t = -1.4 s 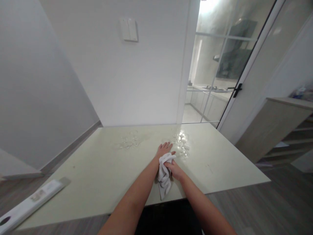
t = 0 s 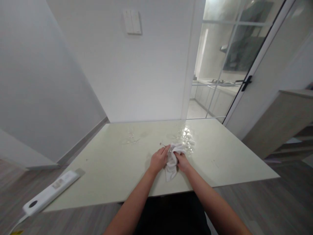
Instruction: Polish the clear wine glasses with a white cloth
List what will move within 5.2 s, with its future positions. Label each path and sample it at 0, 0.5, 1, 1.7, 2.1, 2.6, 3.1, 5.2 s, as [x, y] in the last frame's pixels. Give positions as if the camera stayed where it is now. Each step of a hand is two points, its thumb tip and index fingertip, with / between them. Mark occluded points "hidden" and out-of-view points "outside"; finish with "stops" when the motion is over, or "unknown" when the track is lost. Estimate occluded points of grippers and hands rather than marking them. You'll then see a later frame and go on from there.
clear wine glass: [168, 149] [166, 156] [166, 153] [167, 154] [166, 153] [165, 153] [167, 158] [166, 153]
left hand: [166, 155]/[170, 147] [158, 152]/[160, 151] [159, 151]/[159, 151] [160, 153]/[160, 151] [159, 153]/[160, 150] [153, 147]/[156, 151] [160, 152]/[161, 154] [158, 149]/[158, 148]

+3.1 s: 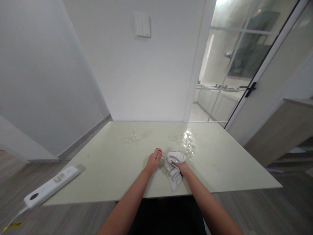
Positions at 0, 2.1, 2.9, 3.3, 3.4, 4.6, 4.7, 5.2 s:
left hand: [161, 153]/[162, 155] [159, 150]/[159, 149] [160, 150]/[160, 151] [159, 150]/[160, 152] [159, 150]/[160, 152] [157, 148]/[159, 152] [158, 149]/[159, 152] [162, 152]/[161, 154]

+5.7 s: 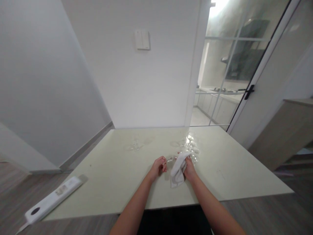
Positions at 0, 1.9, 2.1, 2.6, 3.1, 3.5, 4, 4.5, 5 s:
white cloth: [179, 168] [175, 165] [171, 161] [175, 164] [162, 169] [169, 171] [173, 164] [170, 161] [168, 165]
clear wine glass: [173, 159] [158, 161] [160, 161] [164, 160] [160, 159] [164, 160] [165, 159] [163, 157] [160, 156]
left hand: [164, 159]/[165, 163] [150, 152]/[156, 150] [155, 154]/[159, 150] [159, 155]/[162, 150] [157, 153]/[158, 149] [160, 156]/[163, 151] [163, 156]/[161, 149] [162, 156]/[157, 148] [159, 154]/[153, 147]
right hand: [184, 155]/[181, 152] [177, 155]/[172, 156] [167, 164]/[166, 160] [166, 164]/[165, 159] [164, 175]/[162, 165] [168, 166]/[169, 163] [176, 158]/[176, 157] [173, 161]/[174, 157] [169, 164]/[172, 163]

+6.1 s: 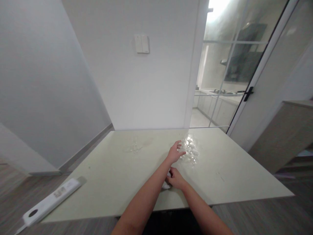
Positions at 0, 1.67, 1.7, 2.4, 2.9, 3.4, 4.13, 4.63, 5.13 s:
white cloth: [166, 182] [167, 187] [167, 187] [167, 186] [164, 178] [170, 167] [176, 169] hidden hidden
clear wine glass: [134, 146] [134, 146] [134, 146] [134, 146] [134, 146] [135, 147] [169, 168] [184, 193] [170, 171]
left hand: [186, 153]/[182, 141] [183, 161]/[183, 155] [183, 161]/[183, 155] [183, 161]/[182, 153] [167, 148]/[167, 143] [141, 145]/[135, 143] [170, 170]/[169, 165] [188, 200]/[187, 193] [171, 181]/[168, 173]
right hand: [166, 177]/[162, 173] [167, 178]/[163, 172] [167, 178]/[162, 172] [166, 178]/[163, 171] [164, 176]/[164, 176] [177, 162]/[172, 162] [173, 163]/[173, 164] unknown

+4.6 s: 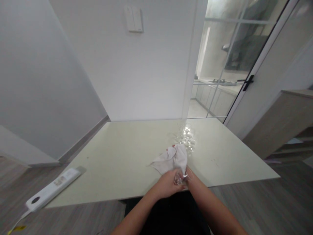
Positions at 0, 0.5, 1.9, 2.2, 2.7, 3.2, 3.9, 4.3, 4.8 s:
white cloth: hidden hidden [169, 165] [166, 166] [169, 165] [167, 172] stops
clear wine glass: [180, 178] [167, 159] [162, 160] [160, 159] [163, 157] [162, 162] stops
left hand: [184, 184]/[183, 178] [168, 168]/[165, 161] [158, 160]/[158, 158] [150, 152]/[153, 158] stops

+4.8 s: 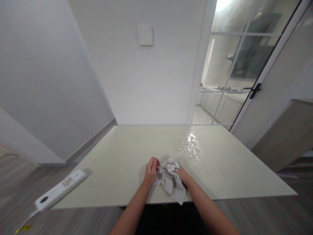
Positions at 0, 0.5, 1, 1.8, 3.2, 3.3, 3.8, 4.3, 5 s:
white cloth: [171, 181] [172, 181] [172, 181] [173, 179] [178, 178] [178, 176] [175, 163] [174, 163] [168, 169]
clear wine glass: [167, 168] [167, 168] [167, 168] [166, 170] [169, 166] [169, 164] [169, 161] [171, 171] [163, 166]
left hand: [156, 160]/[159, 165] [156, 160]/[159, 166] [157, 161]/[160, 165] [157, 165]/[158, 169] [161, 165]/[161, 167] [161, 164]/[160, 165] [162, 162]/[160, 163] [172, 176]/[173, 170] [166, 167]/[162, 161]
right hand: [169, 169]/[168, 168] [169, 173]/[168, 168] [171, 170]/[171, 164] [171, 170]/[171, 162] [175, 161]/[174, 166] [175, 160]/[172, 165] [180, 156]/[173, 154] [175, 160]/[172, 157] [165, 173]/[163, 167]

